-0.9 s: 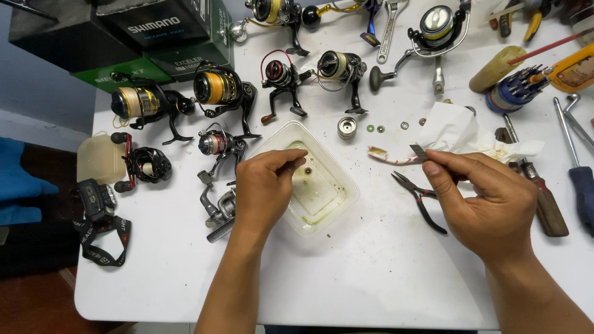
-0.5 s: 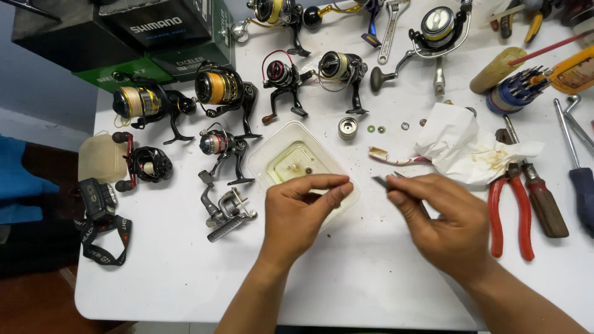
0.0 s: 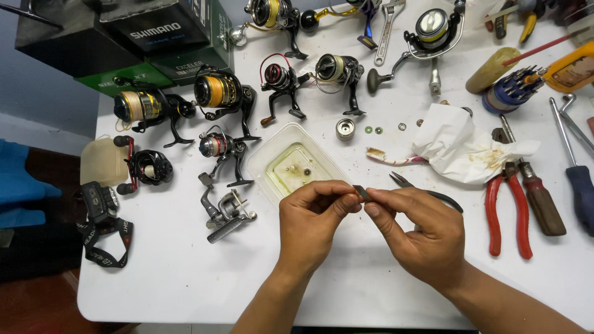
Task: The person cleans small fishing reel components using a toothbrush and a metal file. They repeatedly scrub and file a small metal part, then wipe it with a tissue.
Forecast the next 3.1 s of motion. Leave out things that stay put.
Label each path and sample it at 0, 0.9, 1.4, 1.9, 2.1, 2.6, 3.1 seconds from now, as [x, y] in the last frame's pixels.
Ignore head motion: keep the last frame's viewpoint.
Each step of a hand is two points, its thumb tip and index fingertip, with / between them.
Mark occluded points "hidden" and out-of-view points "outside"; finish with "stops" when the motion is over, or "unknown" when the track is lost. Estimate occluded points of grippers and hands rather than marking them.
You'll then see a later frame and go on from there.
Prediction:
white tissue: [464, 148] [475, 145] [465, 166] [454, 181] [461, 174] [454, 176] [461, 167]
small round metal reel part: [358, 198] [455, 153] hidden hidden hidden hidden [438, 161]
left hand: [357, 197]/[351, 191] [452, 158]/[439, 138] [425, 160]/[429, 141] [428, 172]/[430, 168] [432, 169]/[434, 160] [434, 171]/[434, 164] [424, 166]/[432, 158]
right hand: [369, 205]/[371, 192] [467, 146]/[473, 144] [458, 159]/[454, 144] [450, 172]/[449, 157] [450, 170]/[448, 159] [453, 165]/[454, 157] [458, 161]/[481, 131]

